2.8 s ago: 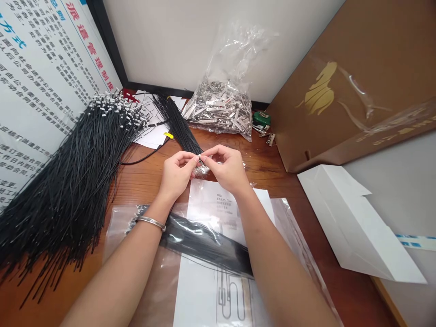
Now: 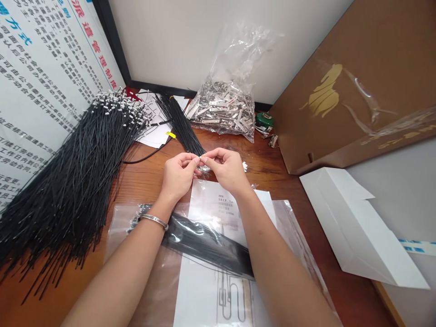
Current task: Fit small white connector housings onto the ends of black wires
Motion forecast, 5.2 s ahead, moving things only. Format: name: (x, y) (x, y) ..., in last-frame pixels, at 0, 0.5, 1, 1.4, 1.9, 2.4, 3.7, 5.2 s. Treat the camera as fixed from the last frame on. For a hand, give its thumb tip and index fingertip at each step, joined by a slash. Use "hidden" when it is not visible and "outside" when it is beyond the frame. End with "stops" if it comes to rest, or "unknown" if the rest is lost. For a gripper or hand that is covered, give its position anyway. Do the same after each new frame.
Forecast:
left hand: (201, 158)/(200, 161) (201, 156)/(199, 158) (201, 156)/(199, 159) (201, 157)/(199, 160) (203, 157)/(200, 161) (204, 156)/(203, 160) (200, 151)/(199, 146) (191, 149)/(194, 159)
right hand: (200, 159)/(202, 160) (201, 155)/(202, 156) (202, 156)/(201, 156) (203, 157)/(200, 158) (204, 156)/(200, 157) (199, 155)/(202, 156) (230, 133)/(224, 140) (214, 156)/(210, 158)

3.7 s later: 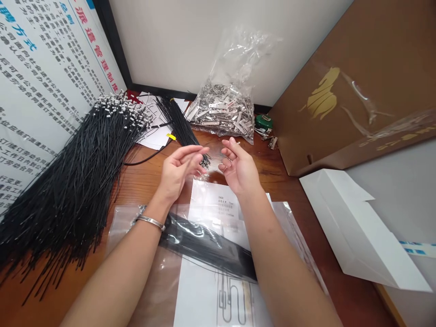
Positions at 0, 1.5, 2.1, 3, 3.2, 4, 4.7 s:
thin black wire: hidden hidden (181, 151) (167, 198) (177, 197) (212, 227) (186, 217)
left hand: (200, 153)/(199, 148) (191, 150)/(194, 160) (191, 141)/(195, 156) (218, 162)/(207, 169) (220, 169)/(209, 175) (211, 167)/(210, 169) (212, 164)/(209, 169)
right hand: (229, 134)/(224, 142) (214, 157)/(210, 160) (199, 164)/(201, 168) (207, 153)/(205, 150) (219, 143)/(221, 143) (212, 150)/(215, 150) (207, 153)/(206, 154)

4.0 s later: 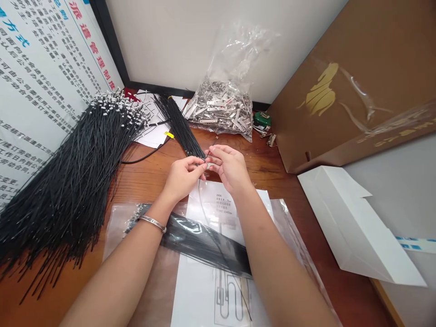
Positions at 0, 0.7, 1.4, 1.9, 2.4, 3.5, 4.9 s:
thin black wire: (209, 225) (184, 215) (191, 223) (188, 216) (196, 221) (183, 228) (178, 228)
left hand: (208, 165)/(207, 167) (209, 162)/(206, 168) (208, 161)/(210, 168) (209, 165)/(212, 172) (218, 176)/(219, 182) (208, 159)/(210, 166) (203, 157)/(202, 161)
right hand: (209, 148)/(213, 148) (204, 151)/(203, 153) (204, 150)/(206, 151) (211, 146)/(213, 147) (214, 142)/(217, 145) (213, 146)/(210, 150) (201, 155)/(200, 152)

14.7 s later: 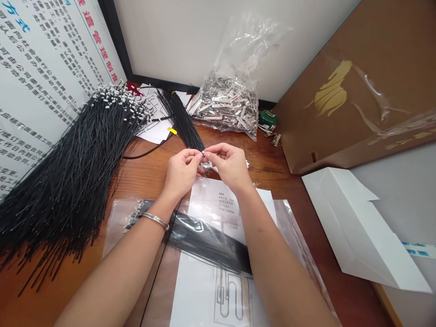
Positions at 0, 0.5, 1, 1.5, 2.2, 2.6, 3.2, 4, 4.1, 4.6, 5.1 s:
thin black wire: (171, 227) (172, 227) (172, 227) (173, 227) (174, 227) (175, 227) (180, 221) (209, 219) hidden hidden hidden
small white connector housing: (203, 153) (202, 152) (203, 151) (201, 152) (202, 147) (204, 145) (214, 140) hidden hidden hidden hidden
left hand: (203, 154)/(203, 157) (202, 154)/(202, 157) (203, 153)/(202, 155) (202, 153)/(202, 156) (205, 149)/(201, 152) (205, 150)/(200, 151) (216, 155)/(212, 160) (215, 157)/(219, 150) (194, 141)/(201, 138) (141, 132)/(137, 120) (196, 143)/(198, 146)
right hand: (203, 153)/(205, 153) (202, 154)/(202, 154) (204, 151)/(205, 152) (203, 153)/(203, 154) (203, 149)/(202, 149) (204, 148)/(203, 149) (214, 139)/(212, 145) (244, 125)/(234, 137) (236, 128)/(232, 137) (208, 156)/(203, 152) (208, 155)/(203, 155)

